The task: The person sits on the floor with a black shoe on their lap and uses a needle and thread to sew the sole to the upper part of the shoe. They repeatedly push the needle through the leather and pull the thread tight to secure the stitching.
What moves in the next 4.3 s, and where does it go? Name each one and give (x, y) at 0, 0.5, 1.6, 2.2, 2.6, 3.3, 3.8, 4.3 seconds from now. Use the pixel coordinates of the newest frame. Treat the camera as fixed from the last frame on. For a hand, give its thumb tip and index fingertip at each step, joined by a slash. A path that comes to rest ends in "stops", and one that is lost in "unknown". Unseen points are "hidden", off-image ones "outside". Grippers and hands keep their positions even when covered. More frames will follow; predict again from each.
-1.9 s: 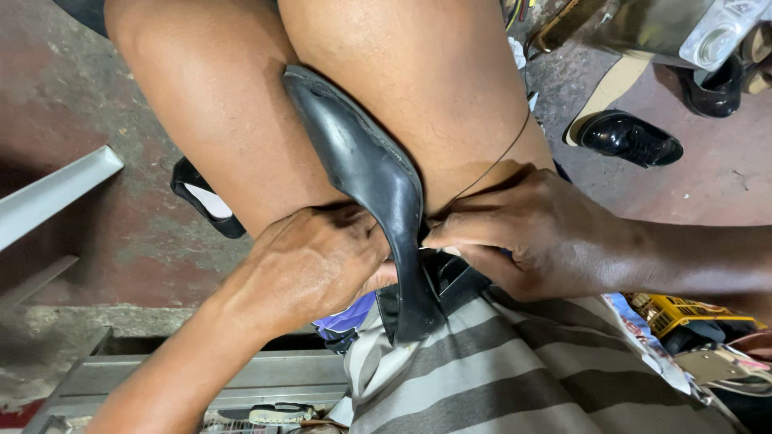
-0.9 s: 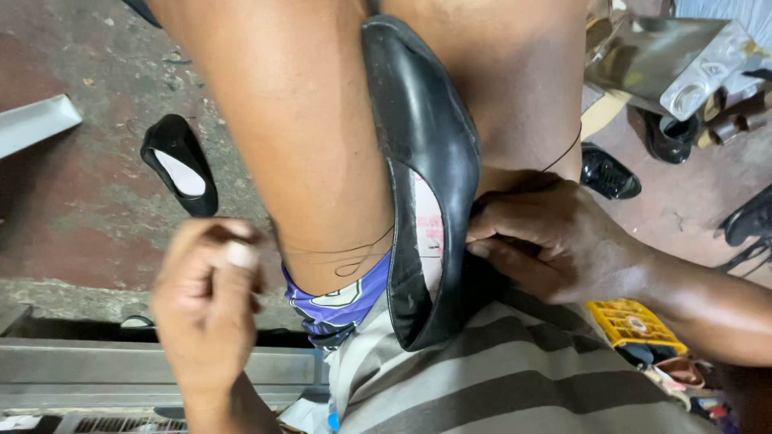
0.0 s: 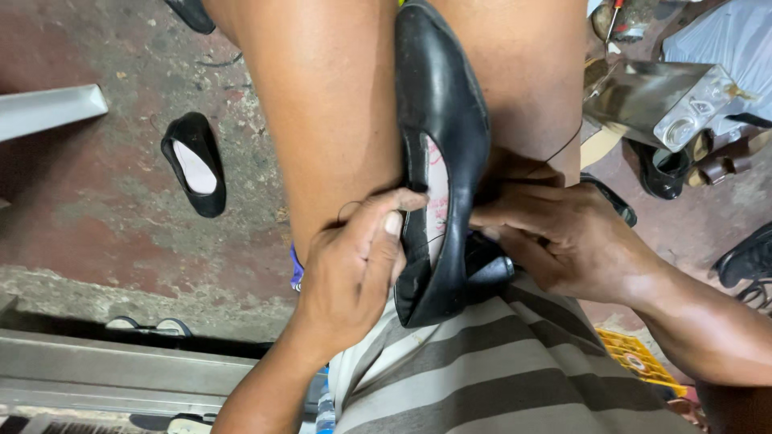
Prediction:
black block-heeled leather shoe: (446, 169) (442, 170) (435, 171) (429, 175) (423, 183) (451, 161) (463, 164) (454, 176)
stitching awl needle: (475, 229) (475, 225) (467, 213) (461, 225) (460, 228) (510, 228) (509, 245) (515, 223)
black sewing thread: (352, 207) (353, 218) (336, 227) (334, 230) (328, 234) (480, 222) (488, 237) (487, 240)
left hand: (388, 219)/(410, 200) (180, 190)/(178, 190) (415, 215)/(425, 210) (417, 239)/(415, 225) (421, 237)/(417, 229) (508, 259)/(505, 221) (494, 237)/(505, 213) (467, 263)/(473, 245)
right hand: (496, 236)/(469, 216) (493, 236)/(466, 215) (495, 230)/(472, 213) (499, 252)/(482, 223) (480, 258)/(486, 222) (530, 236)/(558, 224) (501, 260)/(484, 211) (531, 233)/(510, 214)

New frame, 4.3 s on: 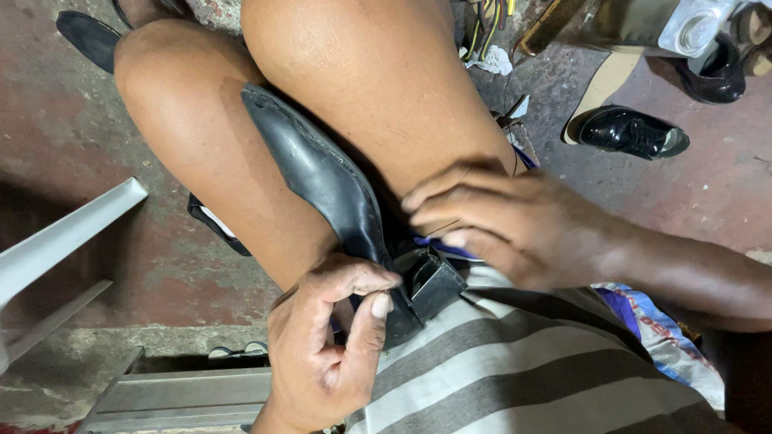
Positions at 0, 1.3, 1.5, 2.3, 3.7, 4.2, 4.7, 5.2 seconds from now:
black block-heeled leather shoe: (347, 215) (335, 203) (332, 198) (345, 210) (342, 209) (339, 209) (338, 208) (343, 205)
stitching awl needle: (442, 231) hidden hidden (445, 234) (401, 236) (510, 171) (446, 175) (450, 171)
black sewing thread: (416, 256) (439, 198) (450, 195) (459, 166) (460, 162) (442, 207) (455, 112) (450, 104)
left hand: (380, 291)/(373, 278) (413, 299)/(368, 193) (415, 291)/(363, 188) (309, 265)/(298, 236) (341, 255)/(326, 276) (323, 270)/(322, 255) (354, 259)/(297, 283) (337, 259)/(297, 269)

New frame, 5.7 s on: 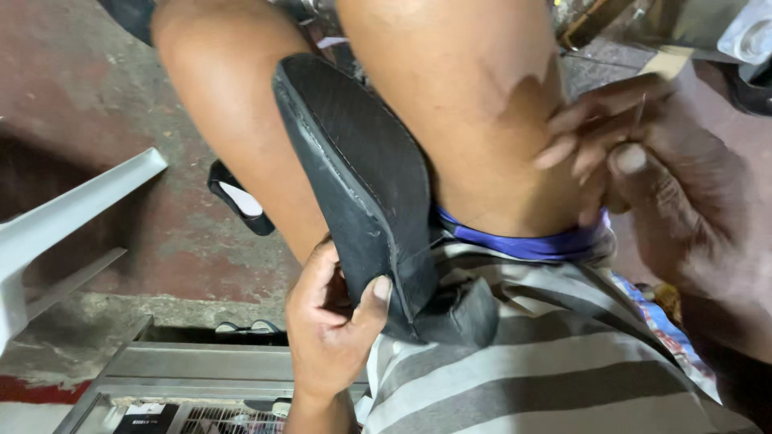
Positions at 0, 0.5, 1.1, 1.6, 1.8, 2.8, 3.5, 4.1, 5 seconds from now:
black block-heeled leather shoe: (374, 211) (385, 234) (384, 226) (390, 201) (388, 205) (387, 186) (425, 172) (449, 171) (415, 196)
stitching awl needle: (637, 123) (407, 269) (402, 262) (434, 238) (436, 238) (419, 227) (474, 220) (534, 210) (455, 237)
black sewing thread: (528, 123) (528, 151) (528, 151) (528, 151) (528, 151) (528, 151) (279, 262) (288, 241) (406, 260)
left hand: (385, 279)/(370, 239) (367, 291)/(361, 249) (375, 289)/(365, 248) (384, 287)/(396, 242) (408, 266)/(392, 231) (396, 253)/(375, 225) (273, 257)/(251, 246) (352, 282)/(362, 288) (406, 251)/(405, 239)
right hand: (629, 168)/(568, 165) (474, 275)/(432, 262) (464, 266)/(426, 250) (483, 255)/(448, 226) (477, 247)/(443, 230) (446, 240)/(422, 222) (488, 210)/(461, 203) (506, 218)/(494, 210) (478, 234)/(458, 229)

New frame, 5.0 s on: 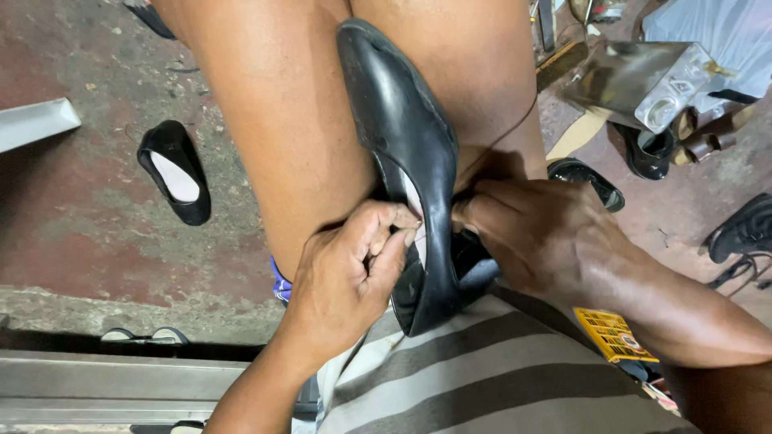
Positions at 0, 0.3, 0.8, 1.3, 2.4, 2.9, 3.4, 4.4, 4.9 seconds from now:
black block-heeled leather shoe: (420, 181) (419, 179) (418, 183) (445, 176) (438, 186) (418, 174) (433, 164) (402, 181) (405, 180)
stitching awl needle: (456, 225) (481, 207) (521, 177) (499, 229) hidden hidden hidden (484, 224) (481, 220)
black sewing thread: (417, 239) (421, 226) (483, 190) (532, 133) (599, 187) (516, 178) (540, 189) (554, 171) (357, 217)
left hand: (408, 234)/(407, 222) (406, 231)/(410, 218) (379, 223)/(377, 203) (508, 247)/(510, 217) (473, 273)/(488, 201) (465, 286)/(463, 179) (481, 271)/(480, 161) (389, 224)/(358, 259) (272, 207)/(263, 223)
right hand: (478, 225)/(461, 217) (461, 227)/(467, 212) (519, 178)/(563, 177) (509, 245)/(542, 217) (525, 301)/(520, 300) (625, 107)/(616, 92) (687, 87)/(693, 39) (430, 275)/(451, 179) (431, 272)/(446, 176)

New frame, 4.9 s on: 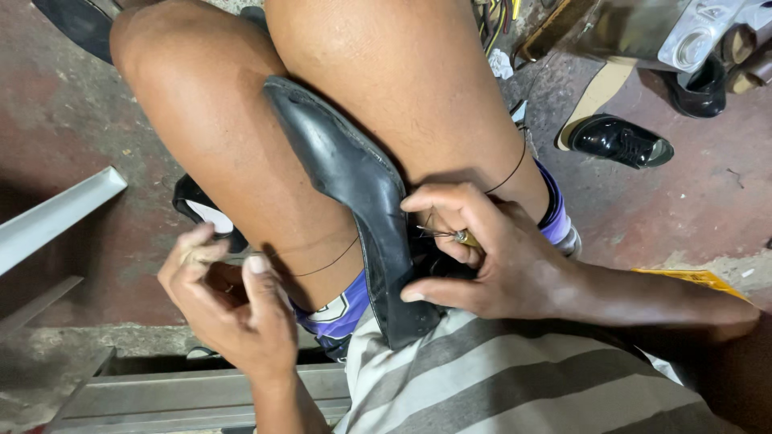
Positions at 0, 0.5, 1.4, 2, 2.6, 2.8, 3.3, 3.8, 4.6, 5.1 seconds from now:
black block-heeled leather shoe: (376, 210) (373, 210) (369, 202) (376, 201) (371, 253) (376, 273) (380, 270) (369, 245) (365, 222) (363, 210)
stitching awl needle: (458, 236) (435, 247) (503, 169) (493, 170) (457, 231) (445, 251) (386, 295) (398, 275) (410, 243) (404, 236)
black sewing thread: (323, 265) (279, 231) (271, 218) (433, 217) (484, 157) stops
left hand: (261, 257)/(256, 273) (372, 245)/(352, 268) (387, 252)/(352, 250) (401, 275)/(354, 242) (343, 309)/(335, 256) (326, 316)/(331, 255) (340, 319)/(341, 260) (361, 309)/(350, 253) (377, 272)/(364, 248) (375, 259)/(358, 241)
right hand: (417, 294)/(416, 199) (442, 291)/(425, 191) (490, 199)/(502, 222) (455, 182)/(484, 201) (590, 154)/(561, 124) (508, 252)/(481, 230) (446, 295)/(406, 282) (460, 282)/(420, 261) (472, 254)/(418, 234) (449, 246)/(414, 230)

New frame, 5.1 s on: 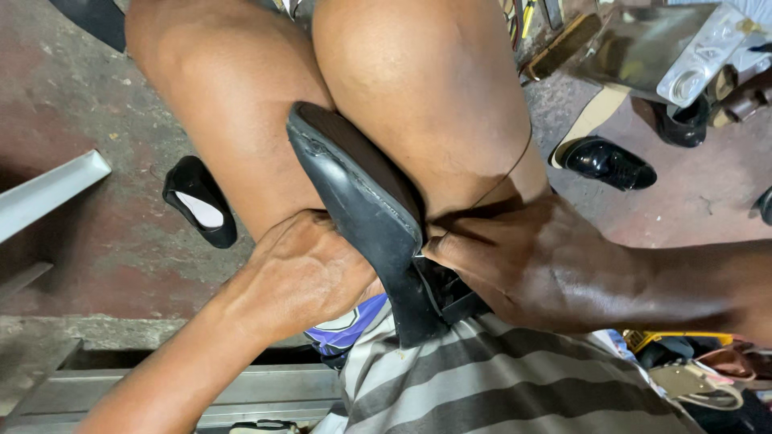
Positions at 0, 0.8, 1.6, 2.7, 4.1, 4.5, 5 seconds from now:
black block-heeled leather shoe: (381, 224) (407, 225) (398, 240) (397, 223) (405, 246) (415, 250) (404, 241)
stitching awl needle: (421, 253) (448, 254) (434, 255) (432, 248) (480, 273) (574, 276) hidden
black sewing thread: (504, 176) (323, 275) (367, 257) (339, 237) (445, 285) (485, 292) (440, 245)
left hand: (392, 275)/(375, 255) (211, 269)/(197, 267) (322, 273)/(342, 274) (390, 269)/(387, 257) (429, 286)/(436, 288) (437, 322)/(450, 283) (477, 324)/(432, 229)
right hand: (465, 266)/(432, 248) (474, 254)/(450, 247) (464, 262)/(443, 252) (445, 261)/(442, 243) (470, 295)/(459, 239) (531, 302)/(523, 295) (507, 198)/(508, 183)

